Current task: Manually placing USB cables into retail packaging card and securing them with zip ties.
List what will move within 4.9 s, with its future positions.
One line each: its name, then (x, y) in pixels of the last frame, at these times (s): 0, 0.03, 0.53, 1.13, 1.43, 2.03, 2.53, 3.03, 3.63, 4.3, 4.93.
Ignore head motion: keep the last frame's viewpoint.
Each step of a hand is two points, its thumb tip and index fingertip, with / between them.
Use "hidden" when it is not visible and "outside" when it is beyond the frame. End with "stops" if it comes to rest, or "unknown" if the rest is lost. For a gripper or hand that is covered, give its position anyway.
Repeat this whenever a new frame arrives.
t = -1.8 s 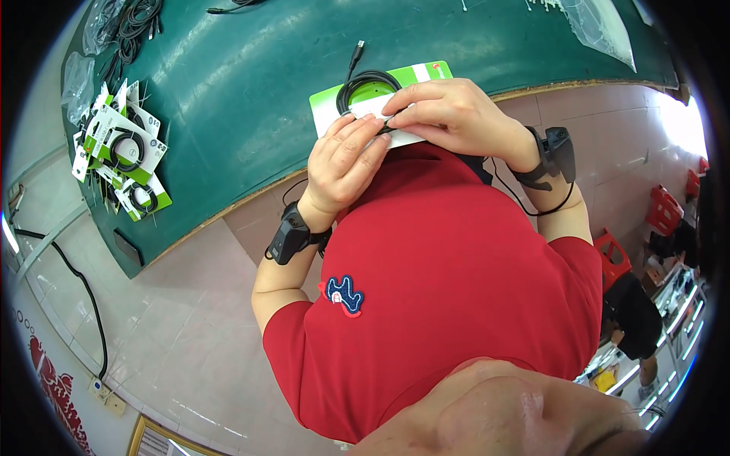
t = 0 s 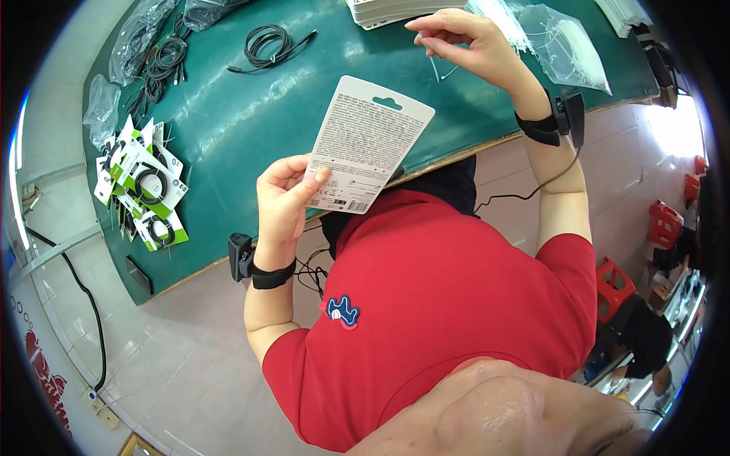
green and white packaging card: (365, 146) (365, 145) (374, 149) (395, 172) (399, 174) (397, 183) (397, 182) (397, 183) (401, 179) (409, 183) (408, 193)
white zip tie: (433, 66) (431, 64) (424, 55) (356, 119) (363, 119) hidden hidden hidden hidden hidden hidden
left hand: (320, 174)/(315, 158) (321, 173)/(317, 156) (332, 163)/(335, 150) (365, 170)/(369, 160) (369, 170)/(373, 160) (371, 170)/(373, 159) (381, 174)/(377, 164) (383, 174)/(375, 166) (382, 177)/(375, 172) (381, 186)/(374, 179) (390, 183)/(383, 176)
right hand: (427, 44)/(417, 37) (427, 42)/(416, 35) (448, 7)/outside (367, 95)/(350, 83) (365, 93)/(352, 81) (383, 160)/(373, 155) (391, 164)/(378, 160) (392, 166)/(384, 159) (413, 132)/(400, 127) (451, 115)/(443, 110) (411, 179)/(398, 168)

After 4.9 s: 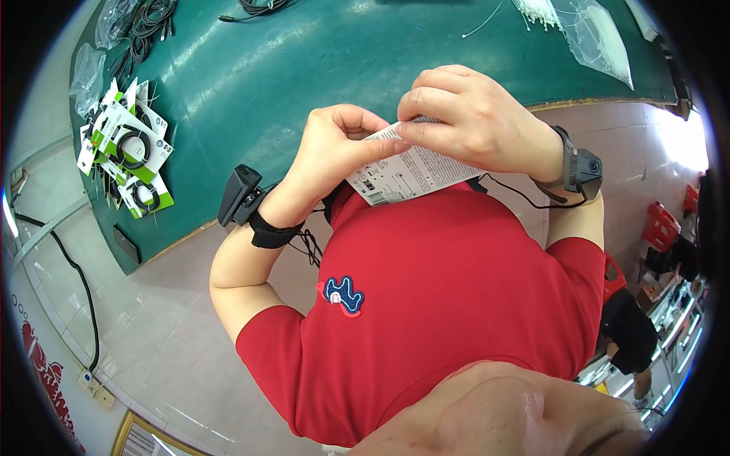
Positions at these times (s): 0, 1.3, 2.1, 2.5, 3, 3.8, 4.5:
white zip tie: hidden (401, 110) (401, 148) (405, 156) stops
left hand: (400, 144)/(392, 136) (385, 188)/(390, 184) (383, 175)/(385, 171) (384, 174)/(385, 170) (385, 171)/(386, 167) (384, 168)/(384, 164) (387, 159)/(383, 157)
right hand: (426, 141)/(412, 128) (445, 121)/(439, 116) (419, 134)/(411, 132) (427, 148)/(416, 139) (429, 146)/(417, 136) (426, 146)/(417, 136) (422, 146)/(415, 135)

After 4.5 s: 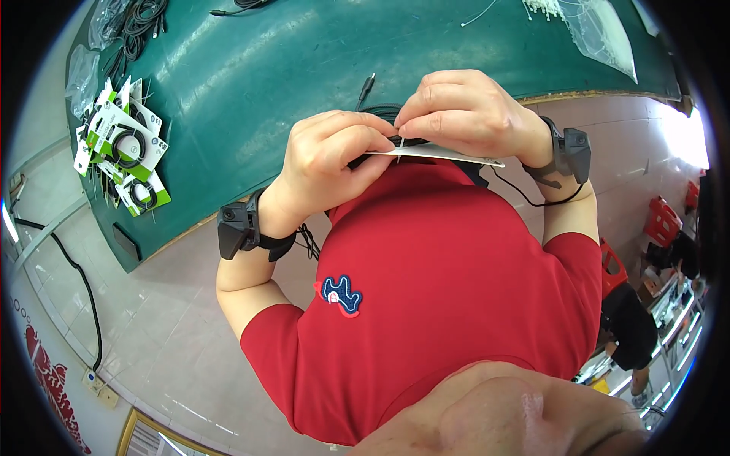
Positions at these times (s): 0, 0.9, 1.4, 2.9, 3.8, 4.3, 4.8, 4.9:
green and white packaging card: (417, 152) (419, 149) (352, 40) (337, 18) (361, 31) (377, 45) (382, 53) (384, 54)
coiled black USB cable: (384, 121) (391, 127) (320, 45) (303, 29) (328, 36) (339, 46) (349, 52) (351, 53)
white zip tie: (400, 147) (396, 148) (315, 58) (328, 60) (339, 61) (347, 64) (353, 67) (355, 69)
left hand: (383, 152)/(379, 149) (382, 151)/(376, 146) (321, 73)/(309, 73) (306, 54)/(290, 58) (327, 63)/(313, 61) (342, 76)/(333, 75) (345, 83)/(340, 79) (346, 83)/(340, 78)
right hand: (420, 138)/(411, 127) (412, 132)/(401, 126) (413, 47)/(408, 36) (350, 81)/(348, 75) (364, 84)/(369, 81) (370, 81)/(357, 75) (375, 87)/(361, 79) (377, 87)/(364, 79)

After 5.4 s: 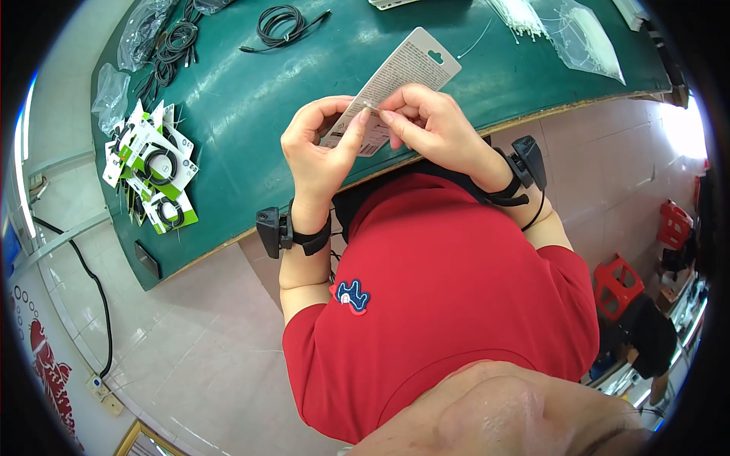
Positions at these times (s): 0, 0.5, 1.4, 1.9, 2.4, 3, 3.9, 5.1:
green and white packaging card: (390, 89) (390, 90) (398, 94) (405, 125) (403, 127) (403, 124) (403, 127) (409, 141)
coiled black USB cable: hidden hidden (376, 91) (383, 126) (391, 134) (390, 130) (394, 131) (402, 136)
white zip tie: (370, 106) (367, 108) (383, 112) (407, 145) (411, 153) (409, 152) (411, 153) (419, 153)
left hand: (361, 114)/(353, 106) (357, 116)/(349, 106) (367, 116)/(362, 111) (401, 162)/(403, 158) (402, 168)/(403, 163) (395, 157)/(400, 154) (400, 162)/(402, 155) (384, 130)/(387, 123)
right hand: (386, 120)/(383, 116) (383, 122)/(381, 119) (401, 133)/(397, 130) (476, 159)/(471, 152) (428, 141)/(425, 127) (429, 151)/(430, 141) (421, 158)/(417, 143) (407, 104)/(398, 96)

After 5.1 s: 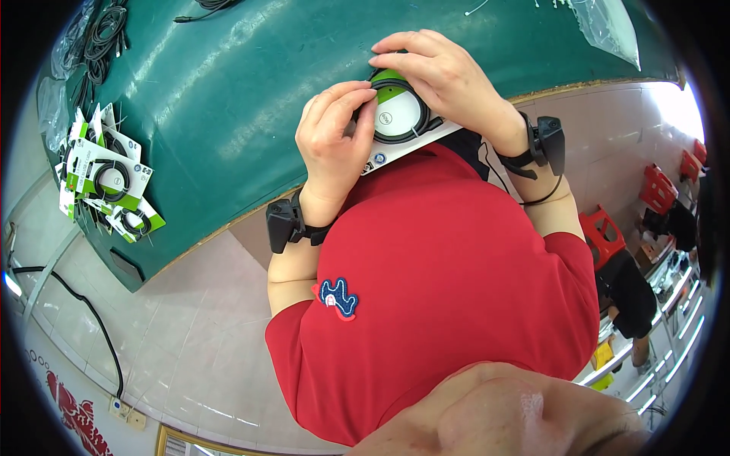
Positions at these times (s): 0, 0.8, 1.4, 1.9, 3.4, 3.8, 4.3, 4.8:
green and white packaging card: (401, 116) (407, 124) (406, 142) (409, 157) (426, 155) (423, 121) (419, 140) (419, 151)
coiled black USB cable: (392, 111) (393, 116) (399, 135) (414, 153) (415, 163) (405, 139) (410, 159) hidden
white zip tie: (414, 132) (410, 143) (420, 157) (424, 173) (426, 184) (384, 103) (388, 117) (390, 121)
white zip tie: (478, 7) (478, 7) (478, 7) (478, 7) (476, 6) (498, 37) (448, 73) (411, 91)
left hand: (368, 102)/(373, 95) (370, 102)/(377, 97) (375, 125)/(373, 101) (398, 151)/(391, 121) (398, 156)/(401, 139) (368, 150)/(375, 141) (379, 166)/(389, 164) (385, 190)/(391, 185)
right hand: (398, 69)/(387, 61) (405, 89)/(403, 74) (407, 112)/(408, 95) (424, 132)/(426, 119) (482, 11)/(482, 5) outside outside/(448, 3) (405, 43)/(403, 45)

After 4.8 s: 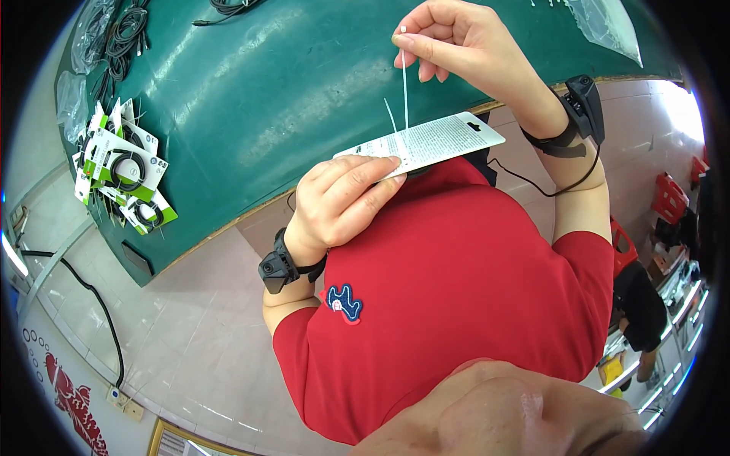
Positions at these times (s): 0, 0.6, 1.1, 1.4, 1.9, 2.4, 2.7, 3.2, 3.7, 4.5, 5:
green and white packaging card: (420, 145) (420, 149) (419, 149) (420, 149) (419, 148) (420, 146) (419, 145) (421, 150) (419, 148) (368, 81) (376, 114)
coiled black USB cable: hidden hidden hidden hidden hidden hidden hidden hidden (437, 155) (374, 100) hidden
white zip tie: (391, 116) (391, 117) (392, 117) (392, 117) (390, 116) (387, 111) (388, 114) (394, 110) (388, 119) (315, 87) (331, 109)
white zip tie: (405, 82) (402, 97) (404, 102) (404, 109) (402, 114) (400, 138) (401, 140) (408, 170) (405, 158) (375, 141) (401, 184)
left hand: (387, 183)/(392, 177) (387, 190)/(392, 181) (388, 191)/(393, 181) (389, 190)/(392, 181) (390, 187)/(391, 179) (388, 181)/(386, 176) (388, 181)/(387, 174) (386, 184)/(390, 176) (383, 170)/(389, 165) (348, 133)/(354, 130) (361, 165)/(366, 160)
right hand: (401, 41)/(400, 44) (396, 61)/(398, 63) (396, 69)/(400, 69) (394, 71)/(398, 74) (391, 79)/(394, 81) (386, 94)/(391, 98) (391, 109)/(396, 111) (393, 130)/(397, 125) (425, 162)/(409, 136) (420, 199)/(416, 187) (400, 175)/(394, 168)

